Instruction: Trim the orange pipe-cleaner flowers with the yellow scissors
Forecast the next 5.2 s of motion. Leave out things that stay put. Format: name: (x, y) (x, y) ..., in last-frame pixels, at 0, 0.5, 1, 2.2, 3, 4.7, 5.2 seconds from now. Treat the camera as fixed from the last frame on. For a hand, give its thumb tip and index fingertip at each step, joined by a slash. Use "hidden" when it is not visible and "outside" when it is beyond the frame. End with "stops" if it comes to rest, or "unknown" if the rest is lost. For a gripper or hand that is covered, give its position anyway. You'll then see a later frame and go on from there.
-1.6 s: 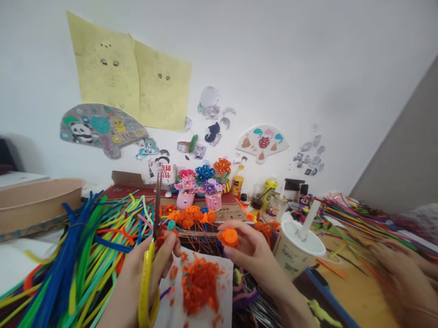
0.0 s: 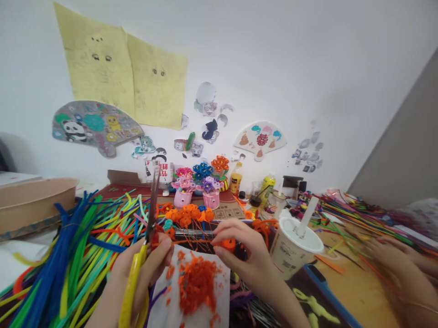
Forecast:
yellow and red handled scissors: (147, 244) (146, 240) hidden (164, 247) (160, 240) (195, 260) (196, 259)
orange pipe-cleaner flower: (228, 244) (222, 253) (229, 244) (233, 222) (232, 231) (250, 225) (249, 225)
left hand: (176, 241)/(166, 251) (178, 239)/(159, 259) unknown
right hand: (217, 248)/(214, 248) (213, 258)/(213, 265) (221, 240)/(219, 248) (229, 233)/(226, 224) (229, 240)/(231, 224) (252, 212)/(240, 227) (251, 212)/(240, 228)

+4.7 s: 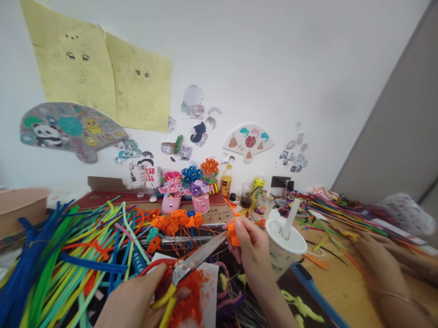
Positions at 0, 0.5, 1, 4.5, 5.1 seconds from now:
yellow and red handled scissors: (180, 272) (181, 271) (181, 270) (147, 257) (148, 261)
right hand: (236, 219)/(225, 234) (235, 219)/(225, 235) (234, 218)/(228, 238) (229, 220)/(224, 237) (222, 226)/(219, 231)

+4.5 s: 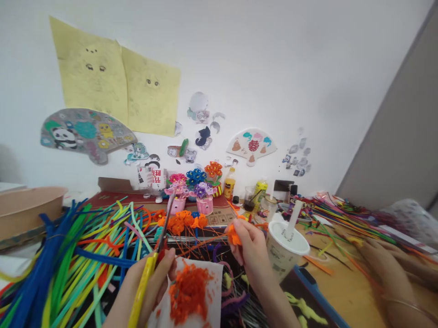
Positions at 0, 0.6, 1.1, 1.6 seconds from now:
left hand: (181, 244)/(171, 275) (178, 252)/(170, 292) (182, 254)/(170, 296) (183, 253)/(171, 292)
right hand: (234, 219)/(229, 235) (227, 224)/(224, 229) (217, 237)/(220, 242) (221, 231)/(223, 240)

